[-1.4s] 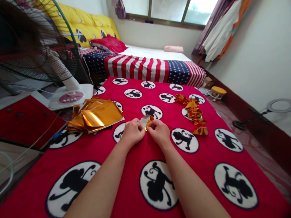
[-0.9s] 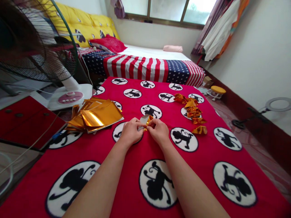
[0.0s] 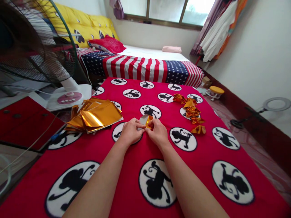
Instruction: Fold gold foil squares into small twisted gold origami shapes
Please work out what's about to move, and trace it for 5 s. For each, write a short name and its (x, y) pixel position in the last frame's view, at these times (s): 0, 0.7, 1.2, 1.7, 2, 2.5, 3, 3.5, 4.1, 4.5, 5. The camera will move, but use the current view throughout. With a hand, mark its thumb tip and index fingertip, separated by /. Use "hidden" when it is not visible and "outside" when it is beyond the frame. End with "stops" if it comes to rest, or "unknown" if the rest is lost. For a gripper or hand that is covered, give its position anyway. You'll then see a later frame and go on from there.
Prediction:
left hand: (144, 129)/(146, 126) (136, 123)/(142, 121) (134, 126)/(140, 127) (137, 128)/(142, 128) (138, 129)/(144, 129) (141, 132)/(144, 132) (141, 128)/(142, 128) (141, 127)/(141, 128) (141, 127)/(141, 127) (142, 127)/(143, 127) (141, 130)/(143, 128)
right hand: (147, 128)/(149, 126) (153, 128)/(145, 129) (150, 129)/(145, 129) (147, 129)/(145, 130) stops

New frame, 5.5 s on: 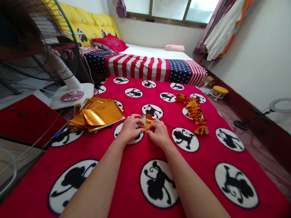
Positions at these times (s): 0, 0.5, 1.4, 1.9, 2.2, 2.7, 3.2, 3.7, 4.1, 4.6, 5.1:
left hand: (144, 129)/(144, 126) (144, 129)/(144, 128) (143, 126)/(144, 126) (143, 127)/(144, 127) (143, 127)/(144, 127) (144, 127)/(144, 127) (144, 127)/(143, 125) (143, 127)/(143, 126) (138, 123)/(140, 119) (136, 121)/(144, 119) (144, 124)/(148, 124)
right hand: (148, 130)/(148, 131) (148, 130)/(147, 131) (149, 131)/(147, 131) (148, 129)/(148, 132) (148, 130)/(148, 131) (148, 130)/(149, 130) (147, 130)/(148, 129) (146, 131)/(146, 131) (147, 131)/(146, 132) (161, 127)/(159, 128) (160, 126)/(155, 126)

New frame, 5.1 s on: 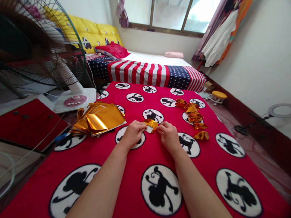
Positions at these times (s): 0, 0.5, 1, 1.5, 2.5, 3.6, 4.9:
left hand: (145, 129)/(149, 129) (146, 128)/(146, 118) (146, 128)/(149, 127) (145, 131)/(151, 130) (147, 129)/(149, 131) (145, 132)/(147, 132) (146, 126)/(146, 127)

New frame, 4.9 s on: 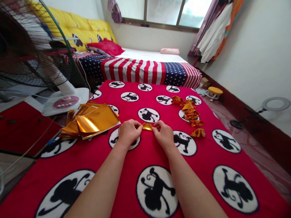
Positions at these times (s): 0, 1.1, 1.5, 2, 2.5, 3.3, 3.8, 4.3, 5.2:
left hand: (141, 126)/(141, 126) (141, 126)/(141, 126) (145, 128)/(146, 125) (146, 128)/(145, 124) (147, 126)/(143, 125) (147, 127)/(145, 124) (144, 127)/(145, 128) (147, 129)/(146, 128) (143, 124)/(144, 125)
right hand: (154, 128)/(154, 127) (151, 126)/(151, 126) (151, 126)/(151, 126) (147, 128)/(149, 127) (148, 127)/(150, 125) (148, 128)/(150, 124) (146, 131)/(146, 128) (147, 129)/(148, 128) (151, 125)/(151, 132)

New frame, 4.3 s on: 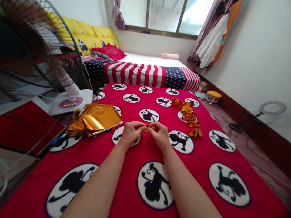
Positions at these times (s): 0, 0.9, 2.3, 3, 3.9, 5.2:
folded gold foil square: (149, 127) (146, 125) (145, 128) (145, 123) (145, 123) (145, 126)
left hand: (147, 127)/(147, 126) (144, 123)/(145, 124) (144, 123)/(143, 128) (142, 122)/(141, 122) (141, 123)/(141, 120) (139, 125)/(139, 127)
right hand: (147, 128)/(148, 127) (151, 124)/(151, 131) (149, 126)/(150, 124) (152, 123)/(151, 124) (149, 125)/(149, 124) (153, 126)/(149, 126)

